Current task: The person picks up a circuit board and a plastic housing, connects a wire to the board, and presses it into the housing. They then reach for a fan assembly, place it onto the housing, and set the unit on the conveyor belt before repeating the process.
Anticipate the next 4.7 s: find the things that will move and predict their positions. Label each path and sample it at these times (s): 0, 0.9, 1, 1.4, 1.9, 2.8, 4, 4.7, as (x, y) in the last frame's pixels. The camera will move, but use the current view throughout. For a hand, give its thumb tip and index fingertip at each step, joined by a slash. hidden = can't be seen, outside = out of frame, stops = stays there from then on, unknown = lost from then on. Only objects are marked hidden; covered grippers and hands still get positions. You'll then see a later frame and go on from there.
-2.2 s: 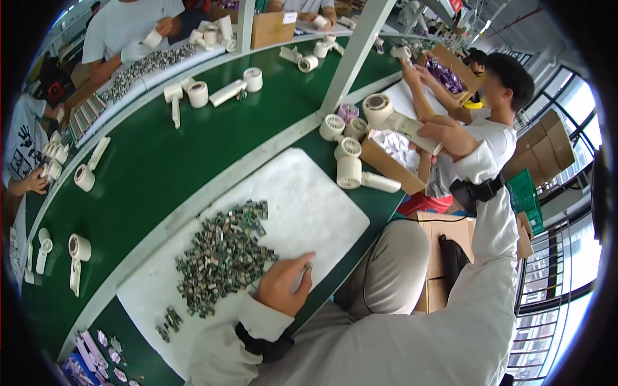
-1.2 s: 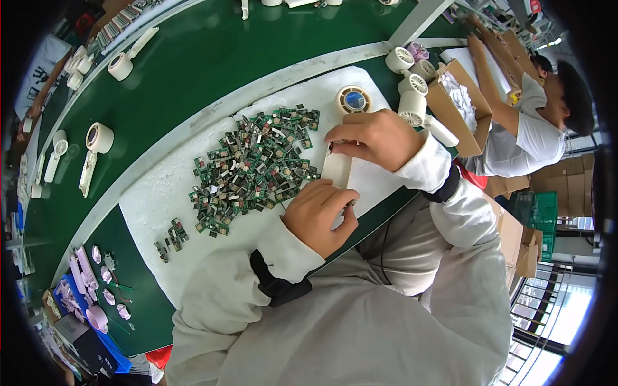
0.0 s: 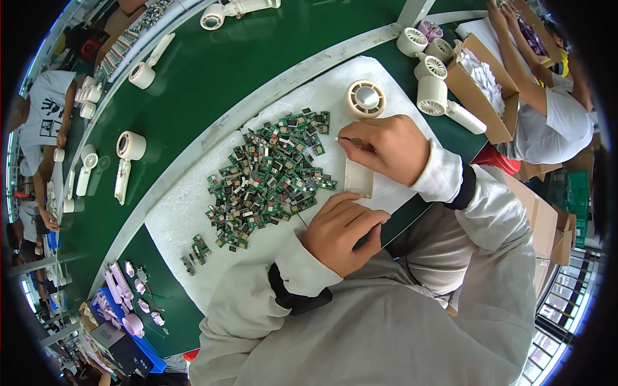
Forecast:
cream fan housing: (362, 137) (372, 181) (370, 184) (378, 183) (380, 186) (370, 186) (370, 176) (394, 68)
small green circuit board: hidden (361, 177) (359, 177) (371, 183) (375, 176) (361, 177) (360, 190) hidden
left hand: (371, 227)/(384, 217) (335, 192)/(331, 168) (333, 194)/(328, 170) (346, 201)/(348, 177) (347, 208)/(355, 185) (339, 197)/(338, 173) (346, 194)/(350, 171) (267, 177)/(255, 163)
right hand: (350, 147)/(347, 138) (367, 181)/(357, 171) (364, 185)/(355, 175) (373, 193)/(367, 180) (372, 198)/(370, 185) (369, 194)/(366, 184) (366, 190)/(366, 180) (403, 58)/(392, 55)

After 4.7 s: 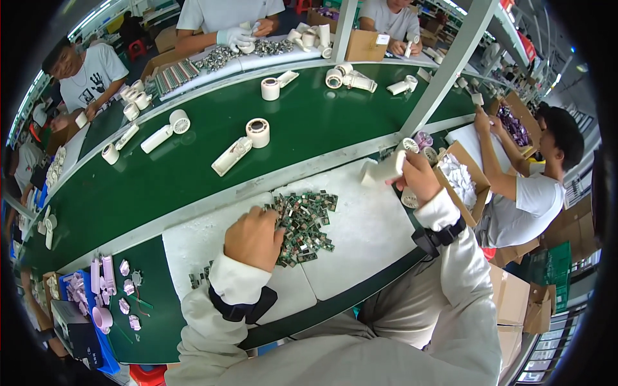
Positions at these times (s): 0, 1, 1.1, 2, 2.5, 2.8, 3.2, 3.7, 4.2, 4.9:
cream fan housing: (386, 169) (345, 113) (345, 113) (345, 113) (345, 113) (345, 113) hidden hidden hidden hidden
cream fan housing: (351, 74) (351, 74) (351, 74) (370, 76) (351, 97) (350, 212) (350, 260) (338, 251) (338, 253) (356, 254)
small green circuit board: hidden hidden hidden (240, 232) (265, 197) (278, 210) (312, 271) (336, 256) (318, 242) (332, 252)
left hand: (281, 231)/(275, 219) (284, 245)/(279, 230) (284, 244)/(278, 229) (264, 227)/(264, 218) (260, 204)/(264, 190) (280, 221)/(283, 208) (311, 277)/(318, 268) (334, 265)/(335, 250) (320, 251)/(315, 233) (329, 261)/(331, 243)
right hand: (394, 161)/(387, 159) (376, 84)/(373, 85) (387, 83)/(385, 83) (385, 95)/(389, 95) (403, 113)/(402, 127) (364, 229)/(360, 245) (350, 260)/(352, 249) (338, 260)/(336, 253) (338, 257)/(335, 250) (350, 257)/(348, 249)

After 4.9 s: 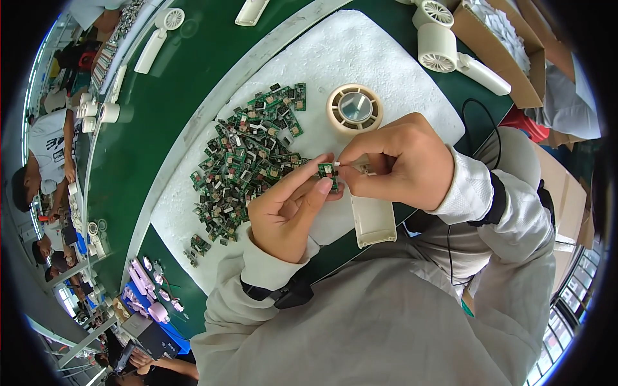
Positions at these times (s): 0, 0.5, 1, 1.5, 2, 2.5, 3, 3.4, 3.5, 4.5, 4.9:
cream fan housing: (365, 166) (364, 167) (367, 172) (344, 161) (356, 169) (355, 163) outside outside outside outside hidden
cream fan housing: (252, 10) (252, 10) (252, 10) (252, 10) (252, 10) (252, 10) (252, 10) (252, 10) outside (350, 139) (348, 136)
small green circuit board: (326, 171) (327, 172) (334, 180) (310, 164) (326, 177) (330, 162) hidden hidden hidden hidden hidden
small green circuit board: hidden hidden hidden hidden hidden hidden hidden hidden hidden (320, 166) (341, 196)
left hand: (324, 188)/(321, 156) (322, 192)/(324, 164) (328, 199)/(332, 173) (312, 183)/(306, 157) (315, 189)/(316, 166) (323, 187)/(320, 156) (266, 179)/(264, 167) (283, 184)/(283, 171) (331, 201)/(339, 185) (326, 185)/(316, 162) (338, 204)/(332, 179)
right hand: (352, 178)/(347, 166) (353, 176)/(346, 163) (354, 179)/(347, 166) (349, 162)/(343, 154) (354, 171)/(348, 167) (352, 167)/(350, 164) outside outside outside (375, 175)/(357, 155) (354, 159)/(332, 145)

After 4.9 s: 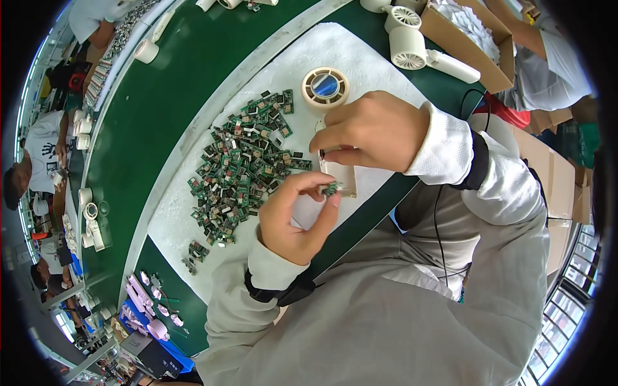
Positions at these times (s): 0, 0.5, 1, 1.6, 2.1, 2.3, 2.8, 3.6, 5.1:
cream fan housing: (332, 133) (331, 135) (333, 135) (340, 163) (343, 163) (345, 168) (334, 162) (332, 161) (380, 64)
small green circuit board: (331, 189) (336, 189) (294, 160) (298, 163) (307, 168) (312, 172) (293, 161) (291, 164) (360, 39)
left hand: (329, 197)/(321, 174) (338, 205)/(332, 182) (303, 181)/(293, 156) (303, 184)/(296, 159) (308, 186)/(306, 164) (312, 193)/(314, 170) (300, 181)/(294, 157) (298, 180)/(291, 156) (304, 173)/(302, 149)
right hand: (340, 155)/(319, 143) (329, 151)/(321, 141) (325, 145)/(322, 134) (330, 164)/(326, 157) (336, 164)/(330, 156) (337, 172)/(332, 164) (327, 166)/(315, 154) (330, 162)/(319, 153) (389, 44)/(372, 39)

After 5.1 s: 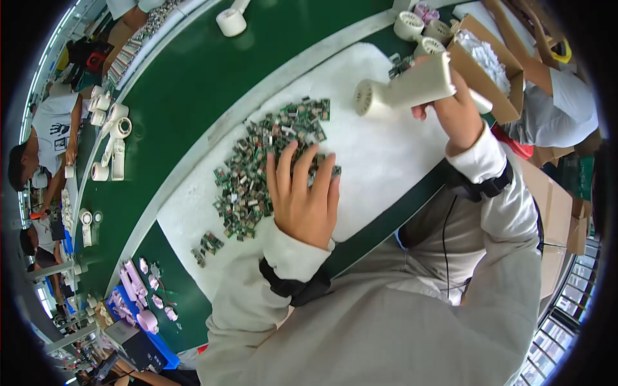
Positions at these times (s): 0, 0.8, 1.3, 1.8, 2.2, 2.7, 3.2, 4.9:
cream fan housing: (406, 89) (299, 9) (252, 36) (252, 36) (252, 36) (252, 36) (252, 36) hidden
cream fan housing: hidden outside outside outside outside (384, 141) (386, 160) (364, 164)
small green circuit board: (398, 66) outside (191, 49) (191, 49) (191, 49) hidden hidden hidden
left hand: (329, 179)/(332, 156) (357, 188)/(354, 180) (364, 203)/(367, 186) (397, 231)/(406, 204) (371, 210)/(379, 189) (363, 211)/(378, 196) (358, 213)/(373, 199) (329, 185)/(324, 164)
right hand: (418, 73)/(403, 66) outside (243, 12)/(239, 8) outside outside (417, 126)/(374, 106) (400, 170)/(380, 156) (358, 172)/(350, 161)

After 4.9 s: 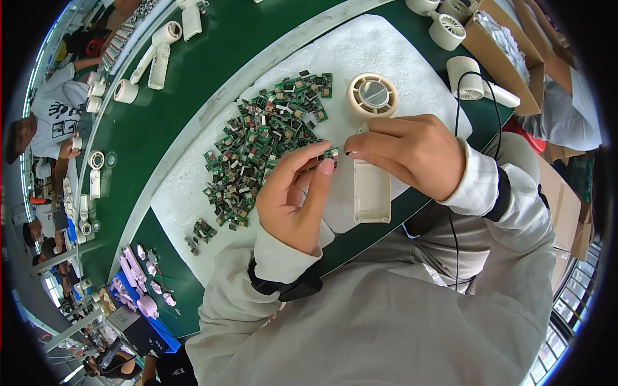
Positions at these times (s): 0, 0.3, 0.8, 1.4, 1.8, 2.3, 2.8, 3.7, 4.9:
cream fan housing: (372, 150) (371, 162) (376, 165) (376, 169) (365, 169) (367, 171) (372, 171) (345, 172) outside
small green circuit board: (329, 154) (340, 159) (354, 165) (362, 171) (338, 153) (343, 156) (354, 164) (341, 144) hidden
left hand: (330, 171)/(324, 146) (333, 175)/(333, 150) (338, 182)/(342, 157) (346, 192)/(354, 171) (332, 172)/(332, 145) (337, 176)/(339, 149) (339, 180)/(343, 158) (332, 168)/(333, 143) (310, 161)/(315, 139)
right hand: (364, 156)/(356, 144) (366, 168)/(360, 154) (372, 170)/(367, 156) (375, 178)/(374, 165) (365, 163)/(358, 150) (377, 166)/(364, 158) (379, 162)/(375, 157) (358, 153)/(364, 146) outside

